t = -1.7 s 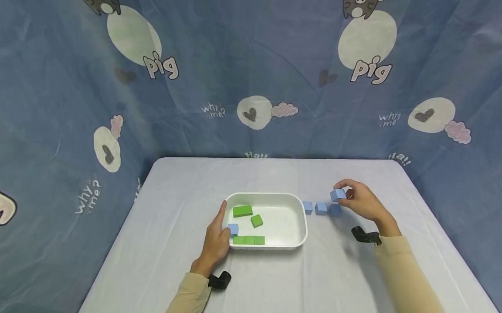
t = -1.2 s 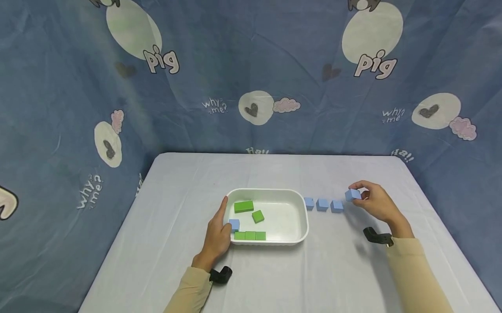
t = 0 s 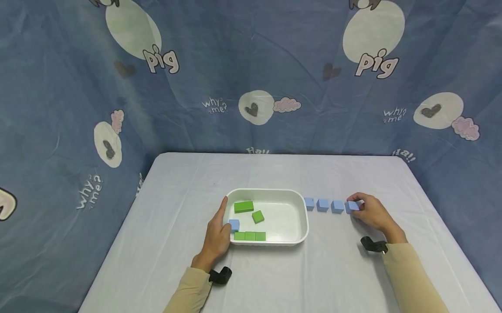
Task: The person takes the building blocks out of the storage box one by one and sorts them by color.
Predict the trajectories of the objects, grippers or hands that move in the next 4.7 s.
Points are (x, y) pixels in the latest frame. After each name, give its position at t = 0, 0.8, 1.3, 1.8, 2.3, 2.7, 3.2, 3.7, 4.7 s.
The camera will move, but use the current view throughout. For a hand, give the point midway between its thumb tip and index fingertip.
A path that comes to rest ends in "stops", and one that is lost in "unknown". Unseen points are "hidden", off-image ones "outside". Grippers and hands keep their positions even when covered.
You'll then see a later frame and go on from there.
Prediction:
light blue cube: (234, 225) (234, 225) (234, 225) (234, 225) (234, 225) (234, 225) (233, 225) (233, 225) (241, 212)
right hand: (343, 207) (323, 181) (284, 174) (257, 182) (237, 199) (228, 211) (225, 219) (226, 228) (234, 214)

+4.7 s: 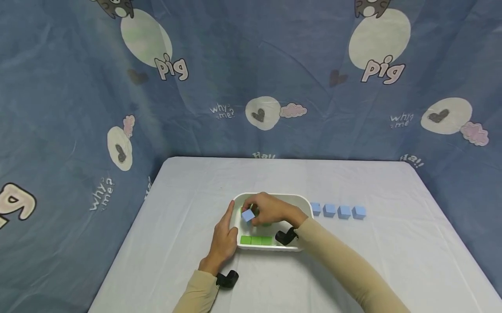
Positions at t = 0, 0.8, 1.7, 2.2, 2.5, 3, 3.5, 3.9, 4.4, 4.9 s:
light blue cube: (248, 216) (295, 192) (340, 190) (370, 196) (376, 202) (377, 210) stops
right hand: (241, 217) (286, 195) (329, 192) (358, 196) (365, 203) (366, 210) (365, 213) (366, 201) (353, 185) (322, 178)

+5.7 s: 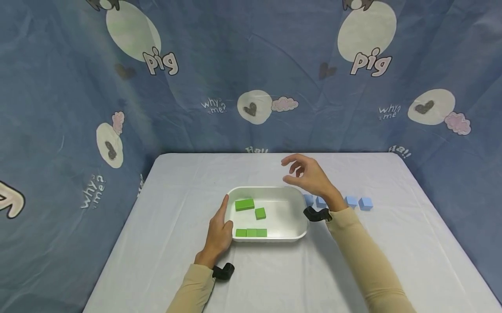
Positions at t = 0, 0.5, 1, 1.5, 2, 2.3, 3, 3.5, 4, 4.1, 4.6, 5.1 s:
small green block: (260, 213) (260, 213) (260, 213) (260, 213) (260, 213) (257, 212) (255, 211) (259, 202) (272, 193) (276, 191) (293, 186) (308, 191)
right hand: (276, 171) (258, 181) (250, 193) (246, 200) (245, 210) (250, 214) (248, 212) (251, 203) (264, 194) (268, 193) (285, 188) (299, 193)

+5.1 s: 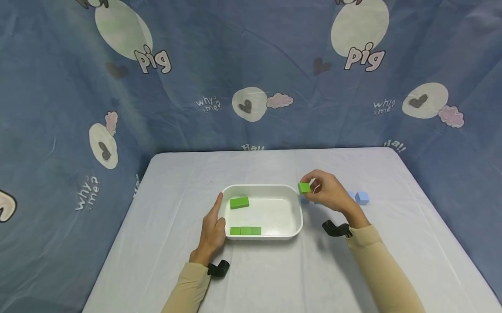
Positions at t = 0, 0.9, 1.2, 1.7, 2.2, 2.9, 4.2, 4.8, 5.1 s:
small green block: (304, 188) (307, 210) stops
right hand: (295, 190) (298, 212) (297, 214) (297, 212) (294, 189) (263, 180) (231, 196) (233, 202) (234, 204)

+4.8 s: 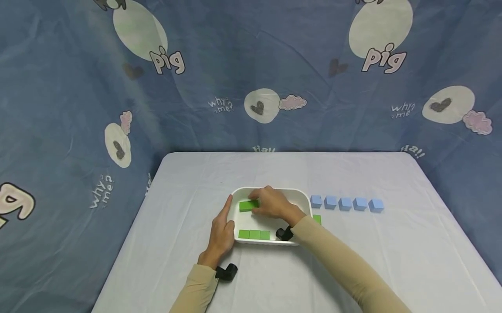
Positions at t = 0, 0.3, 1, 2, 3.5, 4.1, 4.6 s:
long green block: (249, 205) (248, 206) (253, 210) (293, 193) (339, 216) (339, 221) (337, 222)
right hand: (243, 204) (244, 206) (250, 209) (289, 195) (334, 217) (333, 222) (336, 210)

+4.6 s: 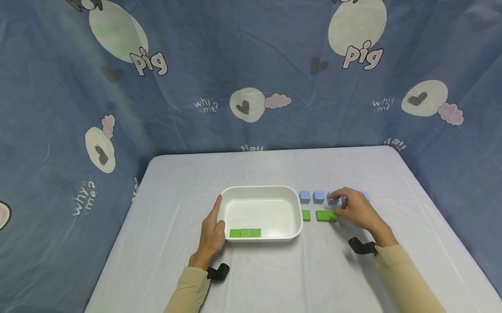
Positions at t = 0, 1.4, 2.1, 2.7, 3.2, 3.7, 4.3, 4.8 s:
small green block: (256, 233) (256, 233) (256, 233) (256, 233) (255, 233) (254, 233) (255, 227) (253, 221)
right hand: (324, 204) (259, 187) (240, 202) (242, 222) (245, 227) (244, 228) (249, 227) (247, 222)

